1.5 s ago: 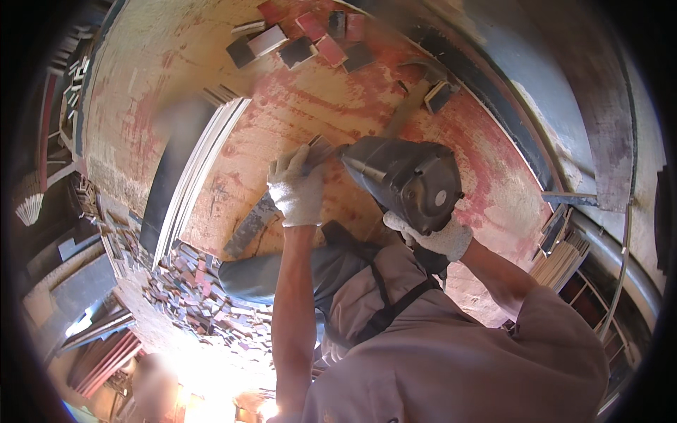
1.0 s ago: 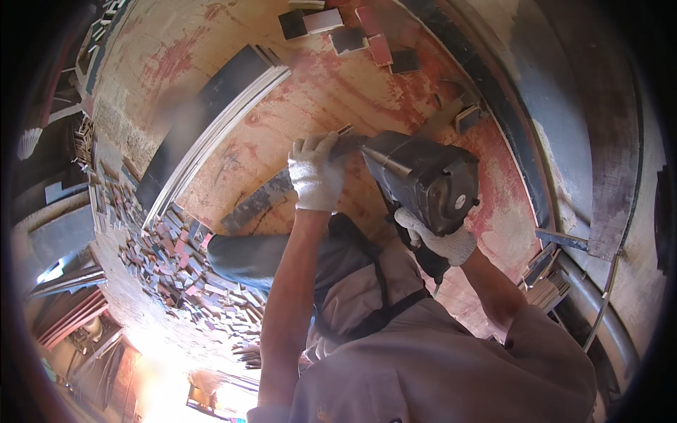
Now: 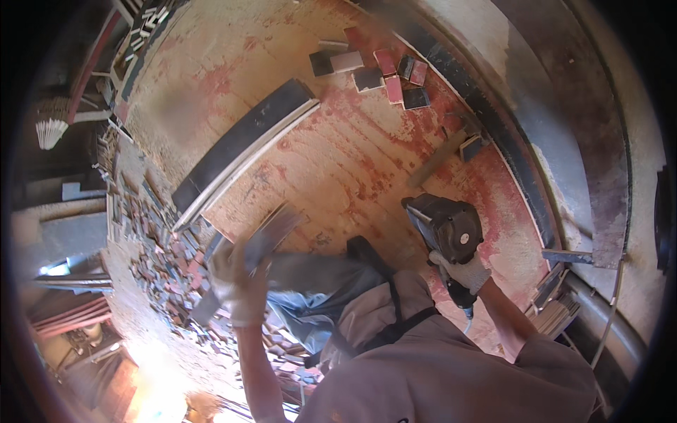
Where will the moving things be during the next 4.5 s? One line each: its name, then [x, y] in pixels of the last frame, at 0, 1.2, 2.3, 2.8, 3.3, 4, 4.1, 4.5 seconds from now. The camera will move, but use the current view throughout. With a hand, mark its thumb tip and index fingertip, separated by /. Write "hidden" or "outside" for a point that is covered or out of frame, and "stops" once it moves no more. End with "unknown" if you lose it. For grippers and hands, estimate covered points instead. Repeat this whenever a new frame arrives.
black pneumatic nail gun: [445, 226] [417, 244] [418, 248] [421, 240] [421, 195] [418, 193] [421, 191] [445, 223]
black plywood strip with white mark: hidden [284, 203] [296, 196] [297, 195] [297, 199] [300, 197] [302, 194] [305, 227]
small black plywood block: [368, 78] [371, 79] [355, 166] [355, 165] [355, 167] [357, 166] [357, 163] [359, 192]
left hand: [263, 262]/[240, 236] [372, 101]/[362, 72] [351, 180]/[340, 157] [350, 179]/[343, 158] [354, 181]/[347, 157] [338, 192]/[323, 160] [338, 191]/[324, 162] [332, 226]/[316, 201]
right hand: [428, 261]/[438, 243] [411, 281]/[426, 237] [419, 285]/[418, 243] [413, 276]/[413, 242] [401, 225]/[405, 229] [399, 231]/[403, 225] [401, 231]/[406, 229] [430, 257]/[436, 248]

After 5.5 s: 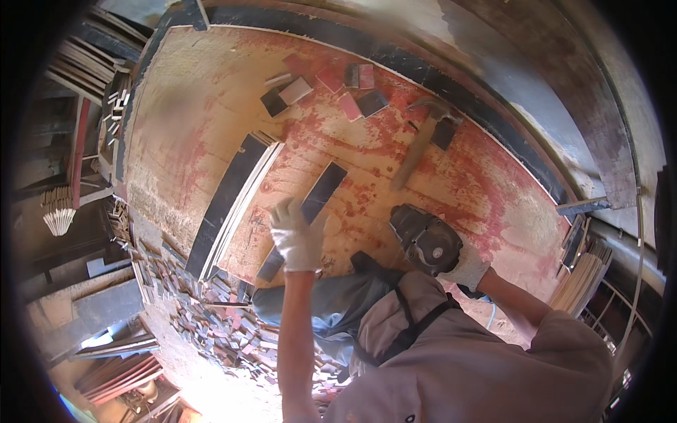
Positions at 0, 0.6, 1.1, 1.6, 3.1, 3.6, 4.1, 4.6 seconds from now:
black pneumatic nail gun: [425, 239] [422, 247] [426, 246] [427, 247] [406, 181] [419, 183] [435, 226] [422, 254]
long black plywood strip: [305, 215] [305, 215] [305, 215] [305, 218] [281, 232] [285, 238] [271, 270] hidden
small red plywood block: [349, 106] [338, 128] [336, 185] [332, 180] [338, 176] [338, 175] [299, 216] hidden
left hand: [318, 214]/[300, 197] [333, 133]/[336, 123] [337, 197]/[326, 182] [339, 191]/[318, 176] [344, 190]/[328, 176] [326, 219]/[301, 199] [290, 274]/[266, 256] [421, 164]/[419, 136]
right hand: [429, 266]/[423, 237] [421, 280]/[421, 242] [427, 282]/[431, 239] [428, 281]/[428, 245] [400, 227]/[397, 219] [408, 228]/[414, 227] [436, 260]/[445, 226] [427, 279]/[431, 245]

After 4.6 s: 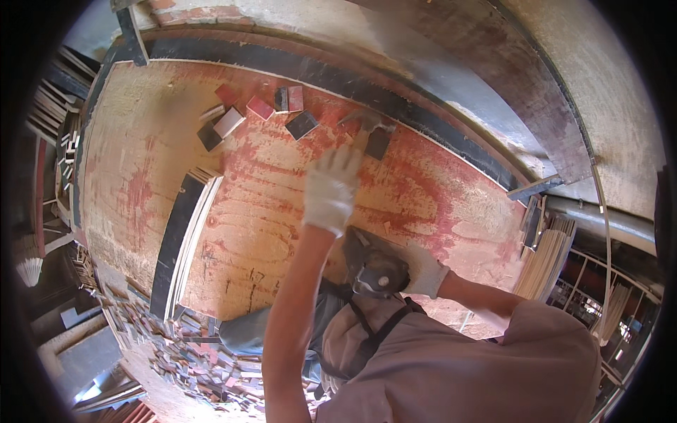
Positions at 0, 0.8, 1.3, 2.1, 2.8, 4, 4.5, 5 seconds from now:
black pneumatic nail gun: [373, 264] [384, 263] [386, 258] [389, 260] [387, 264] [381, 246] [361, 211] [356, 210]
small black plywood block: [378, 143] [376, 147] [290, 193] [209, 193] [280, 222] [282, 218] stops
long black plywood strip: hidden hidden hidden [211, 238] [251, 267] [251, 267] [256, 265] [257, 264]
left hand: [358, 178]/[352, 151] [370, 155]/[360, 150] [305, 201]/[274, 187] [230, 230]/[198, 203] [287, 235]/[264, 219] [289, 228]/[271, 216] [297, 227]/[277, 211] [291, 239]/[262, 217]
right hand: [383, 288]/[382, 254] [389, 289]/[381, 252] [395, 287]/[389, 250] [395, 285]/[387, 257] [392, 291]/[385, 255] [389, 291]/[383, 250] [357, 247]/[358, 231] [356, 254]/[346, 237]

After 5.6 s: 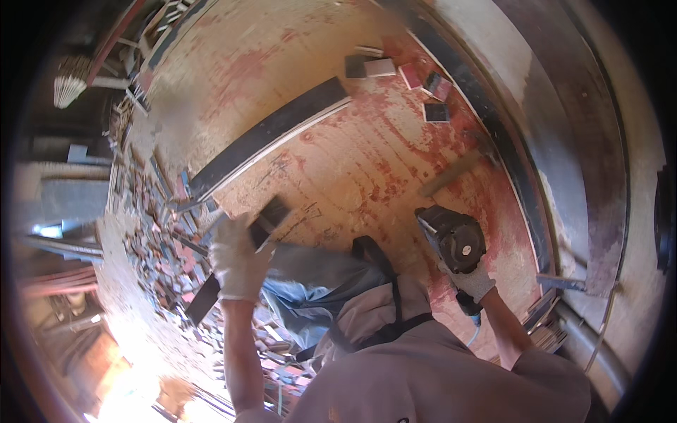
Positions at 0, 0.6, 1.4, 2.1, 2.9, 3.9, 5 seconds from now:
black pneumatic nail gun: [453, 238] [431, 246] [425, 261] [422, 262] [424, 260] [427, 219] [459, 222]
long black plywood strip: hidden [309, 181] [337, 196] [338, 198] [337, 199] [332, 199] [328, 203]
small black plywood block: [436, 112] [436, 112] [399, 162] [379, 176] [378, 176] [380, 176] [385, 173]
left hand: [271, 243]/[246, 214] [304, 199]/[295, 166] [388, 178]/[389, 151] [372, 191]/[364, 167] [373, 190]/[364, 168] [375, 189]/[370, 168] [361, 199]/[348, 176]
right hand: [438, 268]/[448, 251] [424, 276]/[437, 247] [419, 291]/[432, 255] [420, 286]/[421, 258] [425, 284]/[422, 256] [413, 266]/[422, 236] [433, 254]/[437, 255]

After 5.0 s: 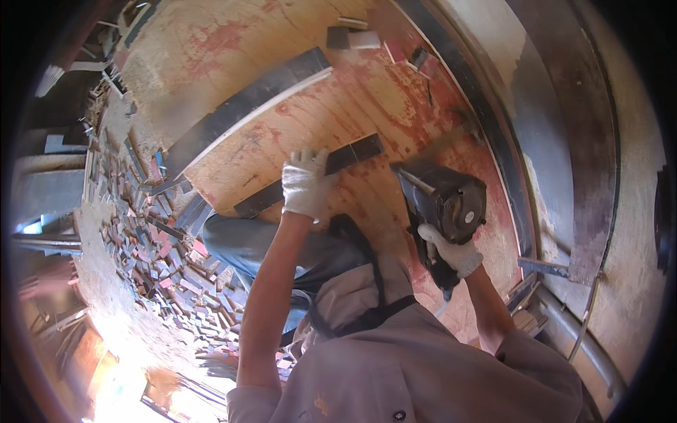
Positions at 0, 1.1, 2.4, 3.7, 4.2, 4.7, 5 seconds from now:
black pneumatic nail gun: [442, 201] [429, 216] [427, 208] [425, 213] stops
long black plywood strip: [305, 178] [189, 219] hidden hidden hidden hidden hidden
small black plywood block: [366, 148] [225, 167] hidden hidden hidden hidden hidden
long black plywood strip: hidden hidden [277, 156] [293, 178] [289, 198] [290, 165] [296, 164]
left hand: [339, 175]/[326, 151] [213, 223]/[178, 188] [290, 164]/[287, 136] [289, 182]/[292, 169] [284, 208]/[295, 185] [295, 179]/[291, 148] [297, 178]/[293, 149]
right hand: [416, 233]/[420, 234] [416, 244]/[428, 237] [420, 233]/[447, 205] [362, 186]/[362, 165] [380, 209]/[366, 186] [408, 89]/[418, 72] [408, 65]/[418, 42]

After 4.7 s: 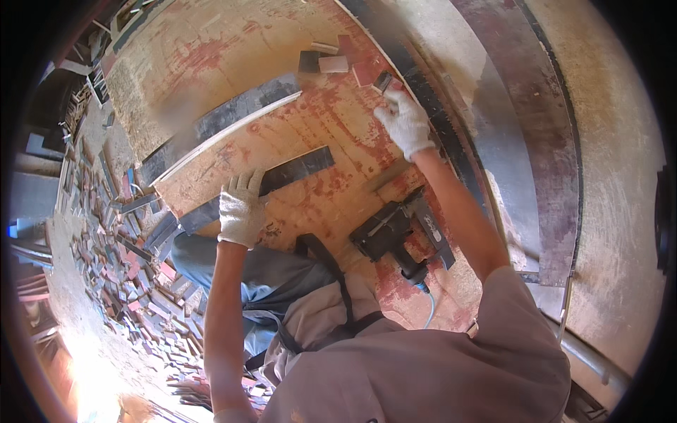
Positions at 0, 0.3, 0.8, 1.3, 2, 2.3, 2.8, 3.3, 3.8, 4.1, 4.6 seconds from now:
black pneumatic nail gun: [389, 231] [389, 231] [389, 231] [389, 231] [389, 231] [389, 231] [389, 231] [386, 234] [406, 248] [382, 234] [381, 206]
small black plywood block: [309, 62] [309, 62] [309, 62] [310, 63] [325, 165] stops
left hand: [264, 199]/[261, 168] [266, 199]/[263, 170] [272, 204]/[268, 175] [270, 205]/[265, 175] [283, 203]/[274, 169] [318, 188]/[308, 154] [319, 184]/[311, 159] stops
right hand: [373, 113]/[384, 97] [374, 91]/[385, 68] [346, 75]/[345, 69] [321, 73]/[315, 57] [317, 182]/[329, 150] [346, 201]/[369, 168] [387, 268]/[412, 235] [386, 262]/[411, 230] [381, 292]/[378, 276] [362, 289]/[358, 268] [359, 249]/[365, 242]

